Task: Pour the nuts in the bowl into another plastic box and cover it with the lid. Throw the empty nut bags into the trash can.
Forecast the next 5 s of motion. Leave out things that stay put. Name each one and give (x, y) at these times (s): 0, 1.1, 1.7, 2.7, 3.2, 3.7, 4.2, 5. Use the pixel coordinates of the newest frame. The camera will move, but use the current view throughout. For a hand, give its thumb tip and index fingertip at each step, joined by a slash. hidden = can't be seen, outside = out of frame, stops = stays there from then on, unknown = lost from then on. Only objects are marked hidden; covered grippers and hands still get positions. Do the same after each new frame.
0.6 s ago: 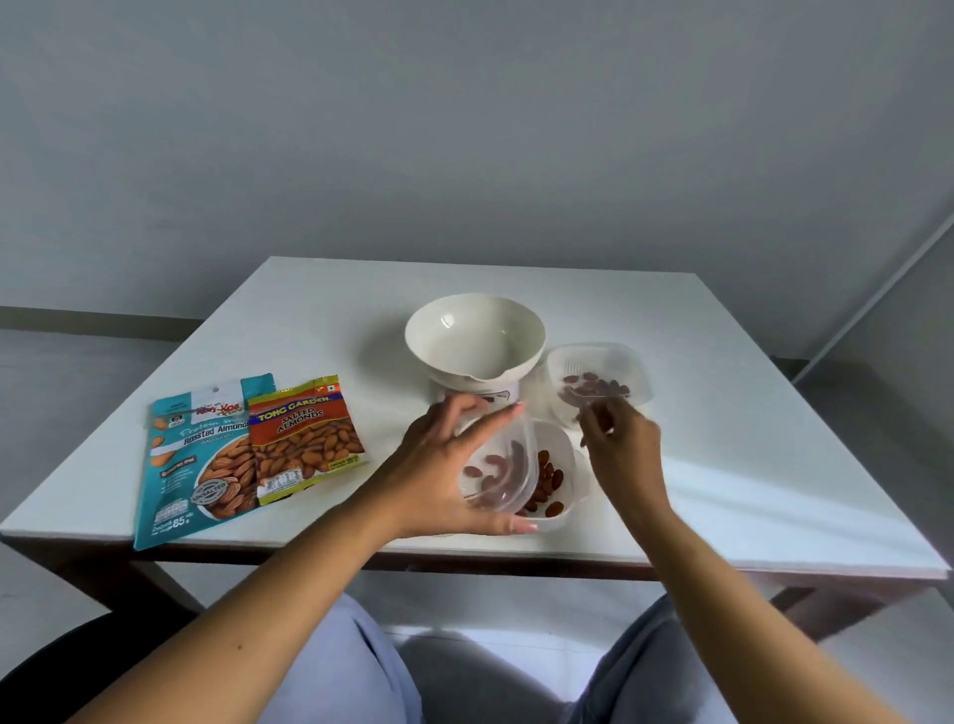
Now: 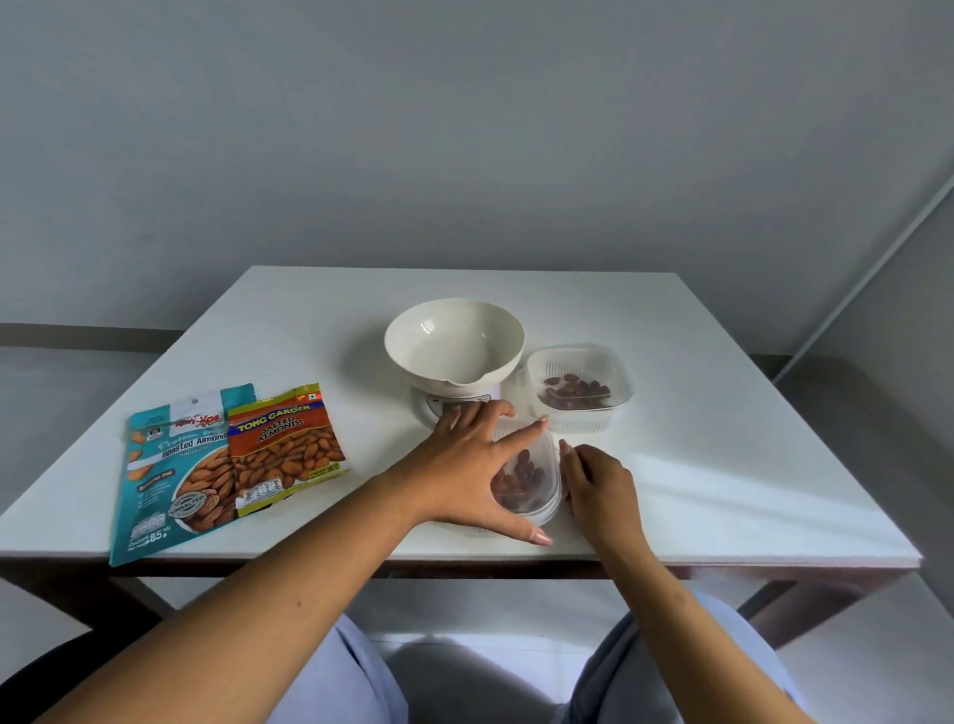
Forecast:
clear plastic lid: (517, 466) (706, 443) (688, 384) (697, 379) stops
clear plastic box of nuts: (520, 481) (713, 456) (689, 397) stops
teal almond bag: (179, 472) (179, 472) (179, 472) (179, 472) (183, 465) outside outside hidden
orange almond bag: (285, 446) (285, 446) (285, 446) (285, 446) (241, 456) (56, 567) outside hidden
left hand: (542, 537)/(546, 413) (609, 444)/(593, 393) (604, 443)/(592, 399) (303, 411)/(274, 380) (193, 455)/(149, 462) outside outside (31, 648)/(24, 621)
right hand: (564, 443)/(567, 486) (767, 435)/(763, 407) (728, 383)/(740, 366) (400, 383)/(394, 358) (249, 469)/(294, 413) (51, 605)/(97, 509) outside/(93, 723) (175, 532)/(169, 523)

